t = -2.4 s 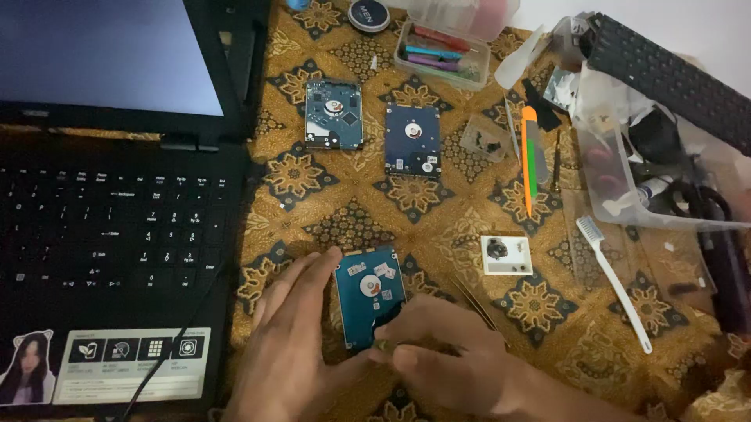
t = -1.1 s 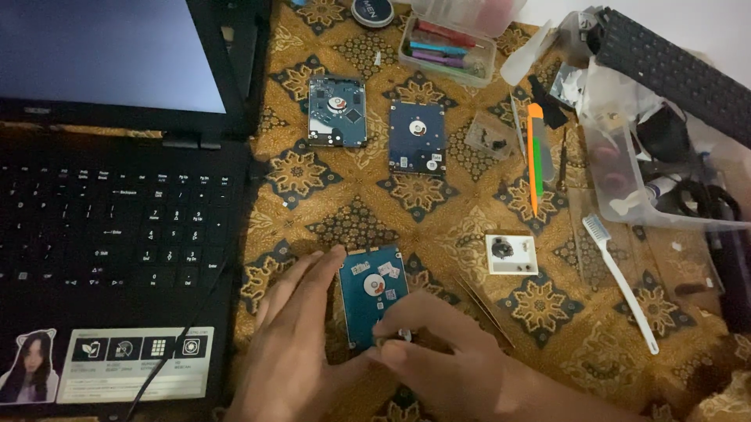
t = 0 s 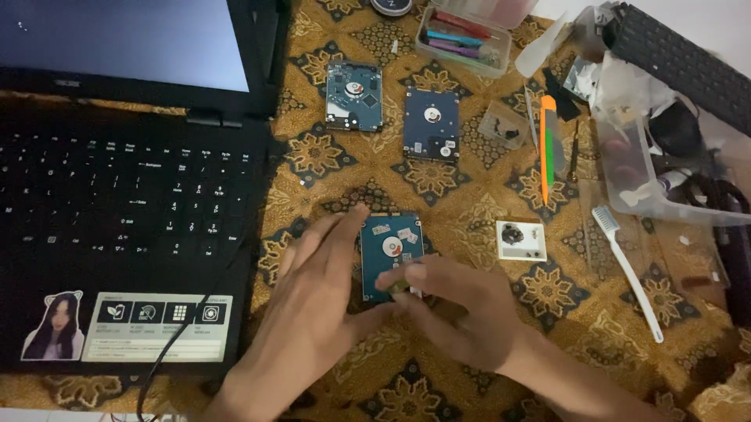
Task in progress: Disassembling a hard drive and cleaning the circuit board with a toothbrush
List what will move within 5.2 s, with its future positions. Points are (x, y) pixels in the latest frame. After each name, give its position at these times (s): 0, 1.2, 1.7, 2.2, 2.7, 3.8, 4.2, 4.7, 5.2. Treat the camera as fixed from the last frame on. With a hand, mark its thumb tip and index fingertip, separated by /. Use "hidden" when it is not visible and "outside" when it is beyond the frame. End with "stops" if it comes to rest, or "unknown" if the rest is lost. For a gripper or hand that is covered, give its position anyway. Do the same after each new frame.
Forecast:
green precision screwdriver: (400, 285) (404, 291) (405, 291) (404, 291) (404, 288) (416, 261) (500, 235) (618, 225) (599, 215)
right hand: (408, 301)/(417, 265) (391, 313)/(420, 289) (392, 308)/(417, 290) (398, 308)/(423, 281) (399, 304)/(423, 271) (410, 280)/(434, 228) (474, 256)/(511, 218) (567, 250)/(605, 210) (535, 243)/(592, 188)

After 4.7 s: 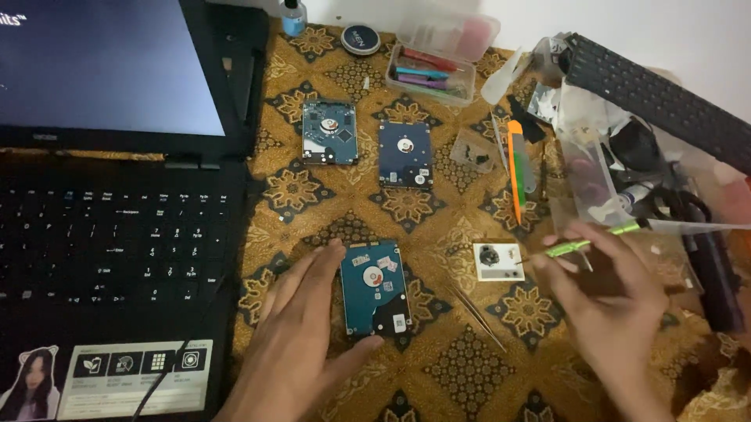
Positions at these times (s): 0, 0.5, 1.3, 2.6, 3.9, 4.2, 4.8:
green precision screwdriver: (583, 243) (564, 235) (422, 301) (379, 316) (370, 317) hidden hidden
left hand: (383, 332)/(337, 241) (385, 331)/(337, 242) (372, 333)/(337, 244) (379, 336)/(336, 245) (370, 338)/(337, 245) (374, 350)/(339, 247) (370, 361)/(339, 242)
right hand: (540, 269)/(570, 229) (509, 264)/(554, 210) (403, 325)/(405, 310) (370, 337)/(380, 294) (363, 338)/(378, 293) (360, 332)/(369, 313) (375, 325)/(370, 324)

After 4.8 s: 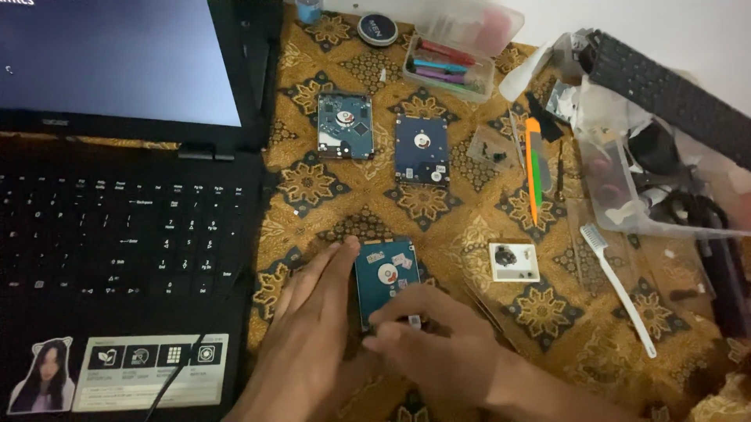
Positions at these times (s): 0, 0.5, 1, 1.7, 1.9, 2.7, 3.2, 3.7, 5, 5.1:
green precision screwdriver: hidden hidden hidden hidden (384, 326) hidden hidden (384, 316) (594, 232) (592, 233)
left hand: (381, 360)/(352, 240) (388, 339)/(351, 238) (389, 345)/(350, 237) (383, 343)/(350, 239) (386, 342)/(351, 240) (385, 344)/(352, 239) (397, 336)/(351, 237) (392, 337)/(347, 235) stops
right hand: (390, 327)/(383, 324) (385, 336)/(390, 301) (394, 343)/(385, 329) (392, 352)/(373, 325) (378, 345)/(395, 323) (378, 334)/(385, 302) (400, 333)/(385, 316) (390, 326)/(388, 284) (538, 267)/(569, 219) (531, 267)/(563, 217)

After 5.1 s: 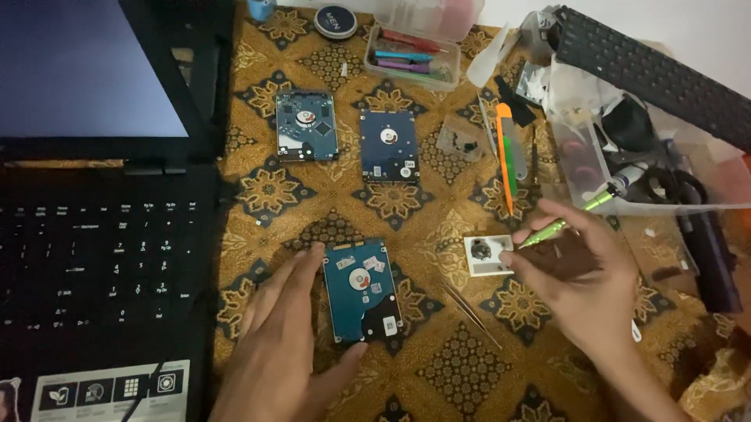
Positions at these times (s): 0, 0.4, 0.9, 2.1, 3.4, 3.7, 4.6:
green precision screwdriver: (566, 222) (604, 220) (352, 204) (317, 234) (322, 217) (323, 223) (316, 222)
right hand: (506, 261)/(535, 207) (564, 235)/(579, 194) (336, 239)/(361, 180) (320, 260)/(308, 213) (317, 240)/(317, 193) (314, 247)/(318, 196) (322, 240)/(309, 198)

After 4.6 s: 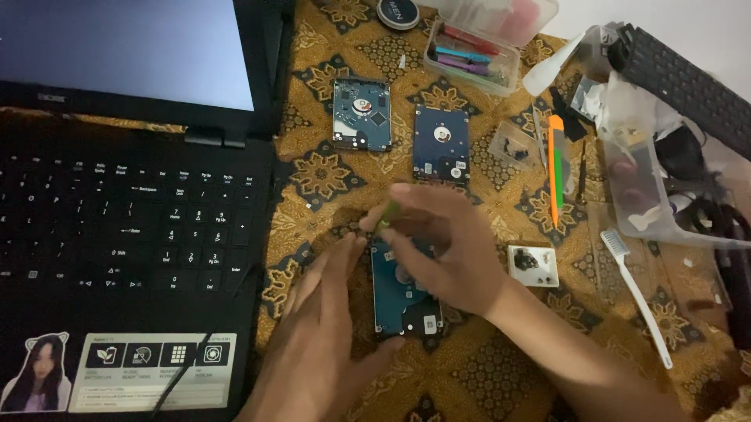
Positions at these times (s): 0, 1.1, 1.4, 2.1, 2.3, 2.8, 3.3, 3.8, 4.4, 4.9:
teal hard drive with stickers: (406, 286) (404, 285) (405, 287) (405, 285) (408, 285) (410, 285) (413, 283) (411, 286) (414, 308) (412, 315)
green precision screwdriver: (390, 212) (396, 196) (442, 193) (647, 231) (655, 238) (640, 245) (645, 245) (662, 282) (498, 268) (505, 314)
left hand: (400, 339)/(351, 232) (402, 338)/(354, 230) (399, 342)/(356, 237) (418, 338)/(370, 225) (423, 338)/(388, 222) (421, 341)/(406, 224) (425, 344)/(408, 224) (420, 342)/(404, 221) (427, 377)/(406, 235) (413, 371)/(396, 245)
right hand: (386, 231)/(395, 187) (391, 229)/(405, 167) (428, 214)/(474, 148) (606, 243)/(679, 190) (602, 247)/(595, 223) (561, 269)/(586, 228) (553, 264)/(587, 227) (600, 270)/(603, 267) (427, 320)/(435, 250) (500, 351)/(470, 318)

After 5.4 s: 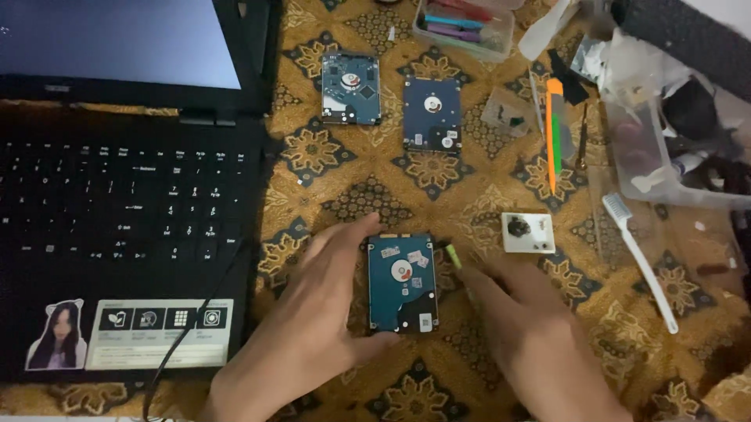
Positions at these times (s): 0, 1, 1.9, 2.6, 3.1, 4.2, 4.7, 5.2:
green precision screwdriver: (458, 263) (463, 273) (463, 220) stops
metal tweezers: hidden (467, 304) (436, 255) (464, 277) (465, 266) stops
left hand: (406, 337)/(378, 219) (411, 341)/(382, 221) (409, 335)/(389, 221) (420, 342)/(401, 236) (422, 348)/(406, 242) (415, 350)/(412, 238) (430, 345)/(424, 233) (419, 348)/(424, 233)
right hand: (501, 305)/(465, 263) (473, 324)/(463, 308) (465, 279)/(455, 248) (479, 290)/(466, 270) (469, 278)/(462, 251) (464, 270)/(456, 255) stops

